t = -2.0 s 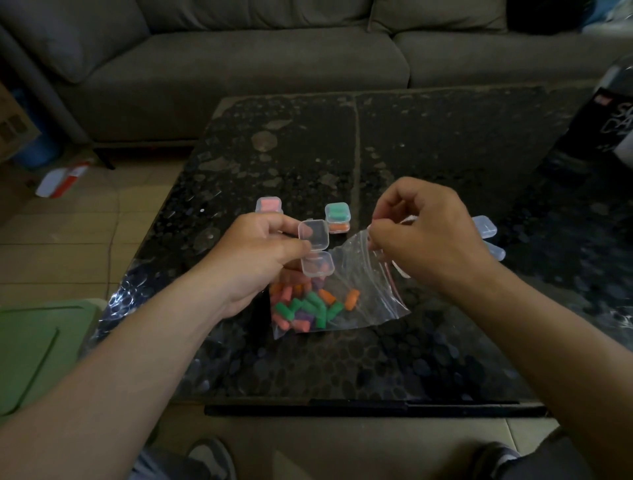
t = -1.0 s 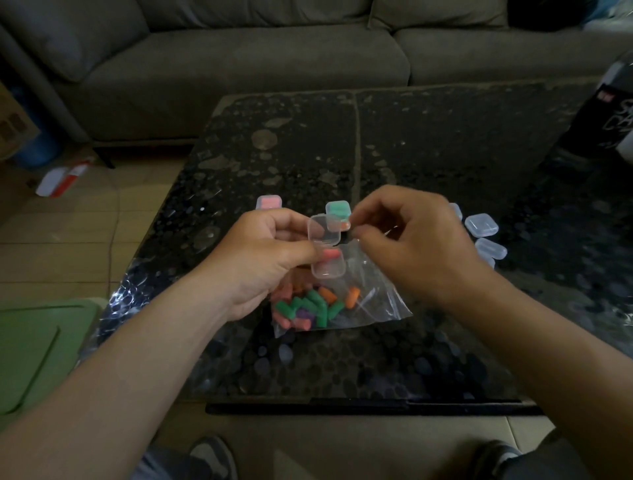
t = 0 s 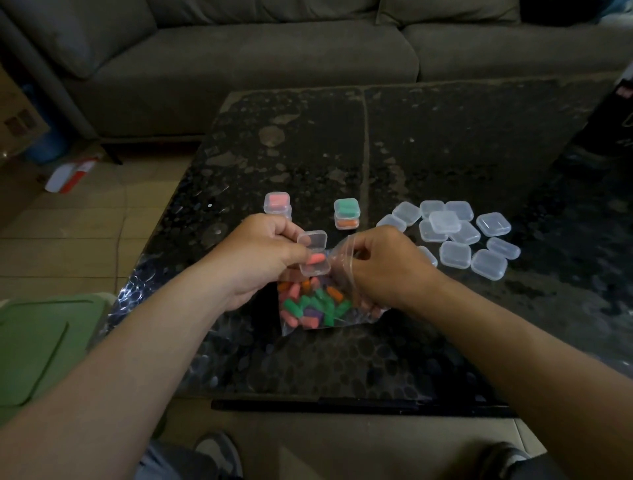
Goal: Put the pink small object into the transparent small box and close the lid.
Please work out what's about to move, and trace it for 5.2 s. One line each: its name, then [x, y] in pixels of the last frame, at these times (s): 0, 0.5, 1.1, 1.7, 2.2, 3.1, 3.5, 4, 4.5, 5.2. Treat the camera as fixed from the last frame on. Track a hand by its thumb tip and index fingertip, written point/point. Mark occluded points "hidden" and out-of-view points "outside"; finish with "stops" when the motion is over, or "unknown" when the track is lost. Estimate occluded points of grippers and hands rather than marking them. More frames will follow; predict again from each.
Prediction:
small clear hinged box: [315, 254] [316, 258] [317, 257] [316, 257] [317, 257] [322, 247] [335, 246] [332, 243] [331, 231] [344, 236]
clear zip bag of colorful earplugs: [328, 293] [328, 294] [328, 293] [328, 292] [339, 285] [342, 293] stops
pink foam earplug: [315, 258] [317, 262] [317, 261] [317, 262] [318, 261] [324, 251] [336, 249] [335, 243] [333, 236] [344, 235]
pink foam earplug: hidden hidden hidden hidden [356, 261] [357, 232] [342, 251] [333, 254] [337, 240] [345, 239]
left hand: [321, 259]/[313, 247] [322, 262]/[313, 250] [323, 261]/[314, 251] [323, 261]/[315, 250] [325, 263]/[313, 251] [335, 256]/[317, 240] [343, 253]/[331, 234] [337, 245]/[330, 231] [333, 233]/[329, 218] [340, 247]/[341, 233]
right hand: [328, 257]/[328, 264] [326, 260]/[318, 262] [338, 257]/[330, 260] [332, 269]/[340, 263] [360, 259]/[367, 258] [365, 231]/[354, 205] [349, 247]/[338, 214] [340, 246]/[334, 216] [349, 250]/[341, 184] [351, 244]/[340, 227]

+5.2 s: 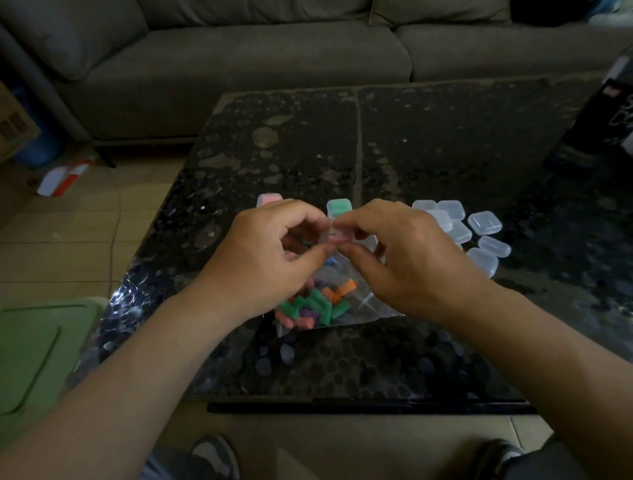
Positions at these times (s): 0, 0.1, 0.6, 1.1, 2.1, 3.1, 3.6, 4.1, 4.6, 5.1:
small clear hinged box: [336, 237] [337, 237] [336, 238] [348, 188] [339, 197] stops
small clear hinged box: [440, 220] [440, 220] [440, 220] [440, 220] [440, 220] [440, 220] [437, 229] [419, 222] [378, 221] [359, 212]
pink foam earplug: [336, 236] [337, 236] [336, 236] [349, 184] [340, 195] stops
pink foam earplug: [337, 240] [338, 240] [337, 240] [350, 189] [340, 200] stops
left hand: [332, 247]/[332, 233] [330, 249]/[331, 235] [331, 246]/[331, 233] [334, 229]/[321, 169] [336, 239]/[323, 185] [368, 237]/[370, 209] [424, 250]/[424, 220] [394, 219]/[405, 206] [381, 235]/[388, 209] [350, 226]/[361, 204]
right hand: [343, 244]/[331, 228] [344, 245]/[330, 228] [342, 242]/[330, 228] [361, 212]/[355, 177] [353, 237]/[346, 188] [448, 214]/[435, 185] [439, 240]/[431, 203] [405, 236]/[414, 210] [386, 225]/[383, 204] [359, 219]/[359, 195]

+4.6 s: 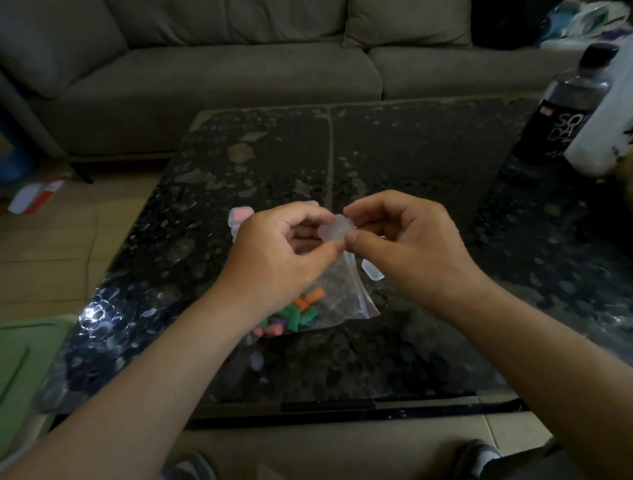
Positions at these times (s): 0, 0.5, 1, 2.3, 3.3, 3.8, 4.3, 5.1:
small clear hinged box: [336, 231] [320, 223] [289, 227] [242, 286] [228, 298] [227, 297] [227, 290] [237, 290]
clear zip bag of colorful earplugs: [318, 300] [318, 300] [318, 300] [295, 306] [277, 316] [275, 317] [272, 303] [282, 298]
left hand: [341, 244]/[345, 219] [314, 236]/[322, 216] [275, 206]/[286, 198] [253, 281]/[255, 267] [238, 294]/[247, 291] [245, 295]/[255, 299] [243, 283]/[263, 273] [249, 284]/[263, 275]
right hand: [346, 235]/[342, 215] [320, 229]/[319, 207] [305, 252]/[295, 223] [325, 292]/[316, 295] [287, 332]/[288, 336] [290, 333]/[284, 343] [263, 330]/[268, 334] [275, 309]/[291, 307]

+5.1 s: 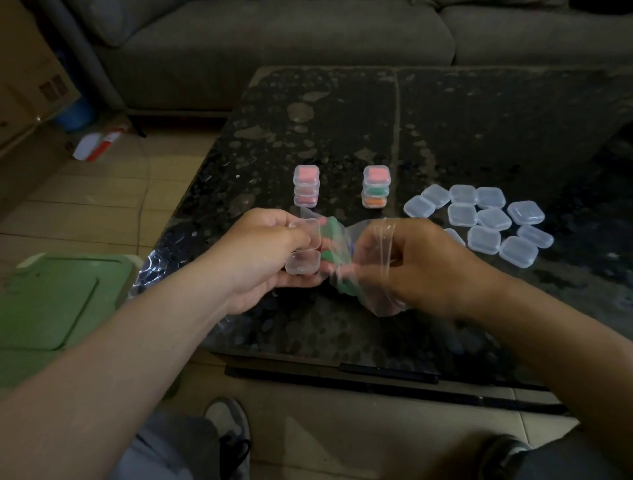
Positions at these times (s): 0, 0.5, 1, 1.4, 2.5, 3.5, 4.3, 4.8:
small clear hinged box: [304, 247] [296, 260] [305, 255] [309, 251] [321, 255] [330, 265] [307, 259] [328, 249]
clear zip bag of colorful earplugs: [354, 260] [356, 251] [362, 251] [365, 254] [361, 252] [361, 256] [363, 244] [376, 243]
pink foam earplug: hidden hidden hidden hidden hidden hidden [391, 245] [417, 221]
left hand: [315, 243]/[328, 236] [305, 244]/[310, 250] [317, 249]/[324, 251] [314, 241]/[319, 243] [326, 244]/[334, 247] [334, 249]/[341, 253] [309, 242]/[314, 247] [327, 232]/[330, 236]
right hand: [344, 271]/[361, 271] [365, 262]/[365, 256] [393, 257]/[367, 254] [367, 253]/[352, 254] [362, 250]/[355, 243] [358, 245]/[357, 248] [391, 246]/[386, 238] [423, 203]/[409, 214]

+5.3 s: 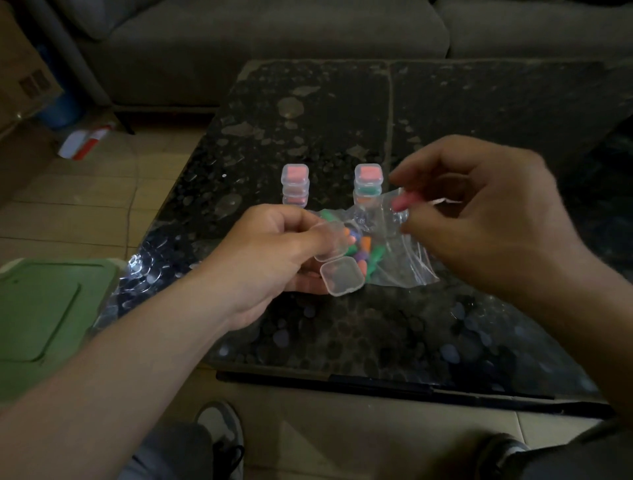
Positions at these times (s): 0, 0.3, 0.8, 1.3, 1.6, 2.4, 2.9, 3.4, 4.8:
small clear hinged box: [336, 258] [349, 262] [349, 246] [353, 237] [311, 221] [308, 235] [318, 237] [318, 245] [300, 236]
clear zip bag of colorful earplugs: [378, 247] [378, 247] [378, 247] [378, 247] [378, 247] [354, 260] [359, 262] [356, 266] [359, 255]
pink foam earplug: [405, 201] [360, 258] [361, 243] [355, 245] [315, 230] [309, 237] [320, 244] [320, 248] [302, 240]
left hand: [343, 238]/[347, 241] [353, 244]/[359, 244] [346, 215]/[358, 226] [357, 242]/[359, 223] [319, 231]/[314, 214] [314, 237]/[315, 225] [319, 246]/[321, 236] [319, 253]/[329, 243] [304, 234]/[303, 227]
right hand: [397, 207]/[386, 182] [361, 261]/[336, 231] [360, 250]/[344, 212] [361, 240]/[347, 194] [434, 194]/[431, 182] [358, 229]/[356, 252] [355, 241]/[348, 242] [353, 238]/[347, 250] [384, 253]/[375, 256]

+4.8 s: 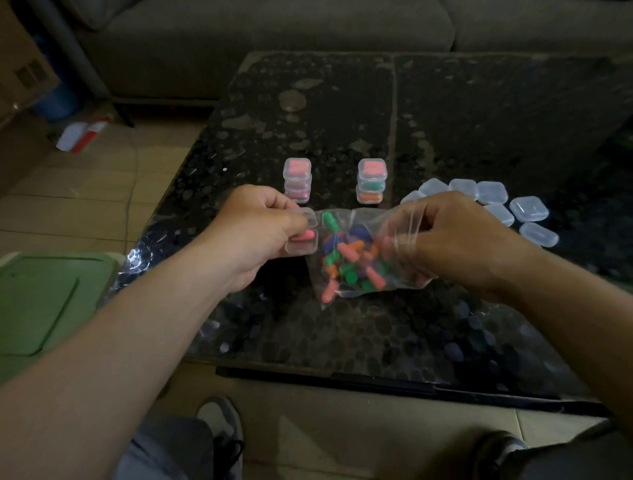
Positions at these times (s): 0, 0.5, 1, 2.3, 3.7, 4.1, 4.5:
small clear hinged box: [302, 232] [331, 219] [347, 246] [352, 245] [349, 211] [352, 209] [361, 206]
clear zip bag of colorful earplugs: [362, 252] [359, 270] [363, 275] [352, 269] stops
pink foam earplug: [304, 236] [338, 224] [351, 249] [354, 251] [350, 224] [354, 220] [359, 208]
pink foam earplug: hidden hidden hidden [413, 208] [357, 227] [359, 222] [364, 209]
left hand: [306, 230]/[305, 222] [335, 222]/[332, 209] [356, 248]/[345, 234] [366, 248]/[347, 231] [350, 215]/[343, 204] [355, 213]/[347, 202] [351, 212]/[353, 205]
right hand: [388, 250]/[379, 253] [370, 265]/[361, 265] [356, 266]/[358, 264] [407, 205]/[401, 198] [366, 234]/[347, 217] [366, 230]/[357, 184] [380, 222]/[373, 182]

